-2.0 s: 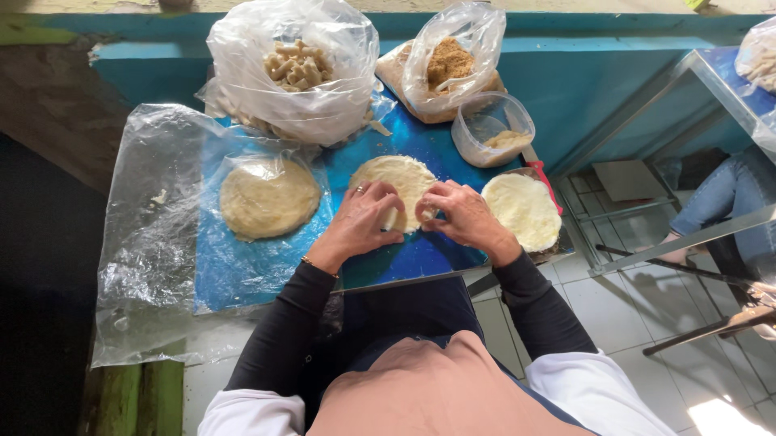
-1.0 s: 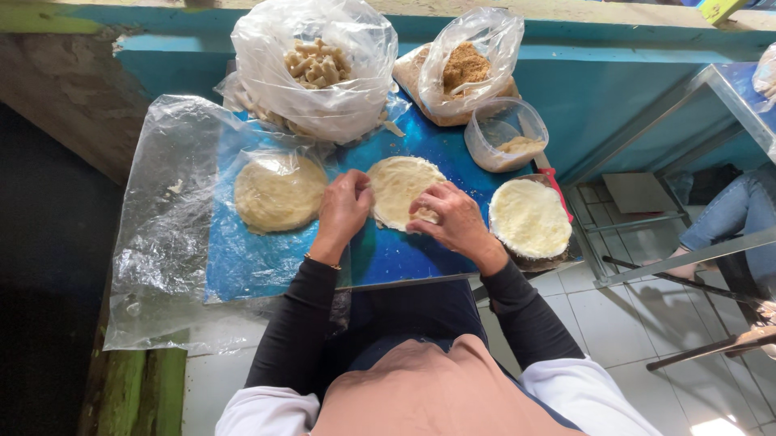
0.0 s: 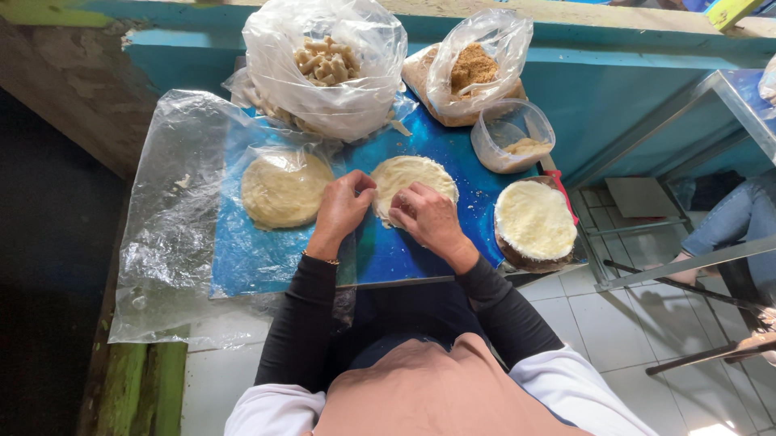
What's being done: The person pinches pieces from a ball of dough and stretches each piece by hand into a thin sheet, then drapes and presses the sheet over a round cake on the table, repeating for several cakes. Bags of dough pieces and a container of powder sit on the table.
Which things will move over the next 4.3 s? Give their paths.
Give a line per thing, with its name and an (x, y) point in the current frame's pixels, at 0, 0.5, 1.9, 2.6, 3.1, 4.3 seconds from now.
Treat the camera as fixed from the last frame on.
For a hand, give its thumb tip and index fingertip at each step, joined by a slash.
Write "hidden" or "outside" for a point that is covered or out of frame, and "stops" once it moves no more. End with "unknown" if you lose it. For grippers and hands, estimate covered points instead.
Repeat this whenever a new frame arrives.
thin round dough sheet: (413, 183) (413, 184) (416, 186) (520, 171) (541, 199) (526, 219)
left hand: (370, 190)/(370, 185) (376, 194)/(374, 189) (390, 189)/(382, 163) (398, 188)/(395, 165) (525, 175)/(530, 169) (474, 230)/(491, 221)
right hand: (388, 213)/(396, 206) (394, 203)/(397, 201) (440, 165)/(441, 169) (523, 154)/(521, 153) (573, 172)/(573, 166) (563, 249)/(551, 230)

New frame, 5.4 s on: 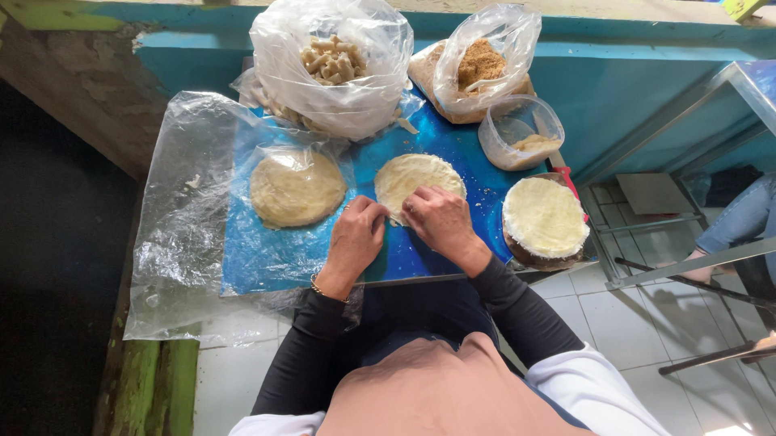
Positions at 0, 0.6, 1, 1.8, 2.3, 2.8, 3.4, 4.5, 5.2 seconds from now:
left hand: (382, 217)/(384, 215) (392, 224)/(397, 211) (395, 205)/(392, 190) (398, 196)/(395, 166) (404, 184)/(401, 182) (400, 183)/(394, 182) (407, 179)/(407, 177) (420, 164)/(418, 163) (399, 166)/(395, 163)
right hand: (403, 215)/(410, 212) (413, 197)/(418, 195) (413, 198)/(417, 196) (412, 189)/(414, 185) (421, 191)/(423, 177) (426, 178)/(430, 172) (417, 190)/(422, 173) (426, 183)/(433, 168) (451, 179)/(451, 182)

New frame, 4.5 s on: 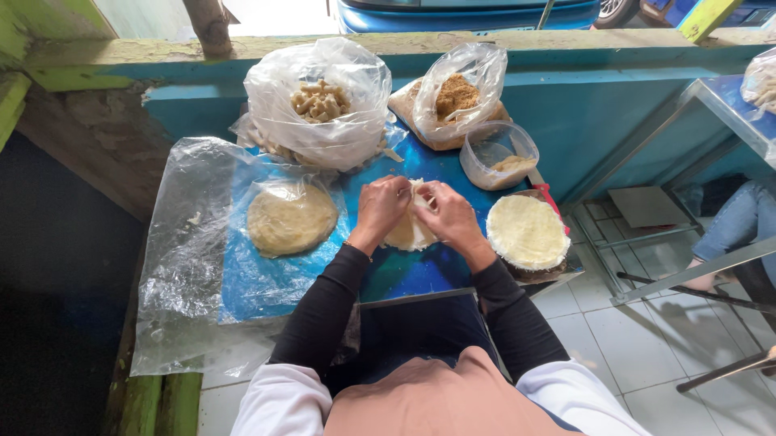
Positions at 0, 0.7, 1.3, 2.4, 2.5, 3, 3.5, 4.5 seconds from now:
thin round dough sheet: (410, 216) (413, 213) (422, 214) (422, 207) (420, 210) (421, 213) (410, 208) (434, 162)
left hand: (411, 188)/(409, 187) (391, 192)/(388, 189) (404, 192)/(400, 179) (429, 207)/(425, 191) (431, 204)/(423, 189) (429, 216)/(437, 169) (419, 182)/(410, 179) (431, 155)/(426, 144)
right hand: (417, 205)/(423, 191) (441, 201)/(442, 203) (436, 188)/(444, 190) (438, 176)/(450, 166) (429, 215)/(442, 204) (434, 192)/(436, 189) (419, 215)/(439, 186) (430, 196)/(458, 153)

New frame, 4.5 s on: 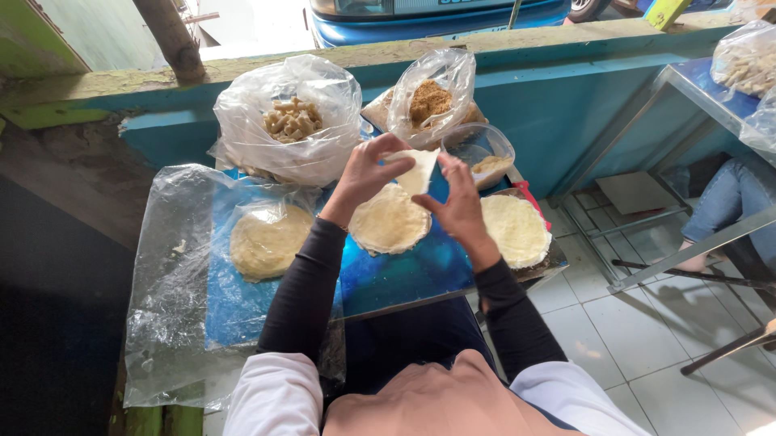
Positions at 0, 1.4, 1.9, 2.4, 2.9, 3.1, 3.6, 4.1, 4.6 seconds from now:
thin round dough sheet: (415, 170) (500, 228) (506, 229) (513, 229) stops
left hand: (411, 162)/(405, 151) (477, 250)/(485, 246) (483, 269)/(496, 255) (393, 249)/(389, 242) (381, 238)/(378, 233) (380, 231)/(377, 233) (388, 229)/(382, 221) (388, 214)/(385, 206) (381, 225)/(382, 209)
right hand: (415, 203)/(438, 158) (528, 260)/(514, 245) (545, 260)/(530, 243) (425, 240)/(420, 229) (421, 244)/(420, 236) (405, 253)/(412, 238) (396, 230)/(403, 227) (390, 222)/(396, 211) (422, 203)/(427, 206)

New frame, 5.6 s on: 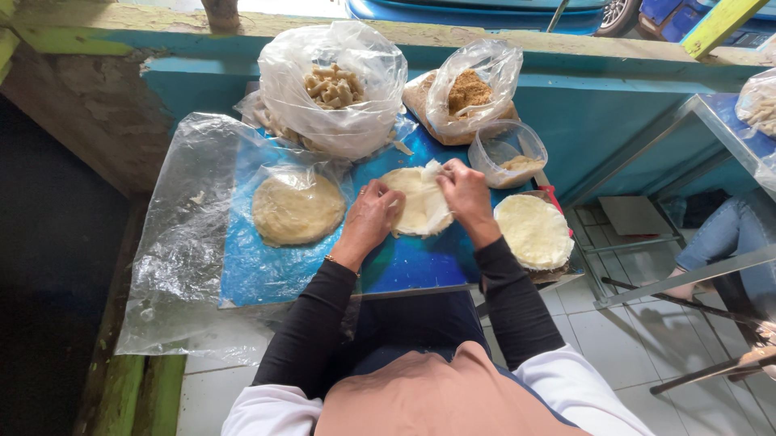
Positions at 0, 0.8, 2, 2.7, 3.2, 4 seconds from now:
thin round dough sheet: (423, 199) (541, 170) (515, 225) (526, 228) (533, 231) (533, 231)
left hand: (395, 210)/(400, 198) (391, 210)/(398, 196) (473, 235)/(491, 235) (425, 243)/(431, 225) (392, 226)/(394, 215) (392, 214)/(391, 214)
right hand: (435, 177)/(442, 170) (534, 154)/(534, 150) (523, 264)/(518, 247) (521, 260)/(527, 243) (407, 232)/(413, 222) (408, 237)/(415, 224)

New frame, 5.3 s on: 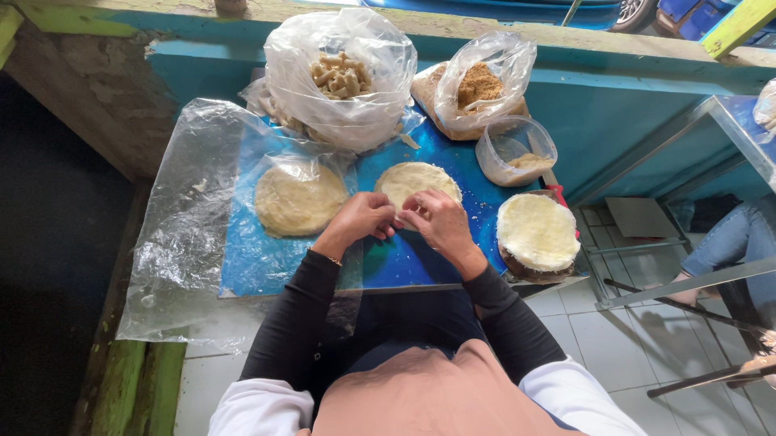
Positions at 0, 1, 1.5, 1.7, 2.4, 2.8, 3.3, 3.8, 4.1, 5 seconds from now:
thin round dough sheet: (417, 189) (413, 193) (424, 188) (417, 192) (481, 179) (496, 212) (570, 178) (536, 228) stops
left hand: (392, 209)/(395, 218) (390, 201)/(379, 181) (416, 190)/(416, 185) (418, 190)/(406, 177) (405, 203)/(401, 190) (437, 215)/(433, 176) (517, 182)/(529, 176) (488, 240)/(501, 239) (480, 237)/(496, 228) (394, 223)/(394, 209)
right hand: (402, 213)/(407, 209) (426, 196)/(423, 198) (403, 212)/(421, 185) (416, 188)/(419, 178) (496, 160)/(497, 157) (511, 184)/(504, 182) (577, 197)/(578, 185) (554, 266)/(539, 246) (557, 275)/(538, 248) (415, 229)/(420, 218)

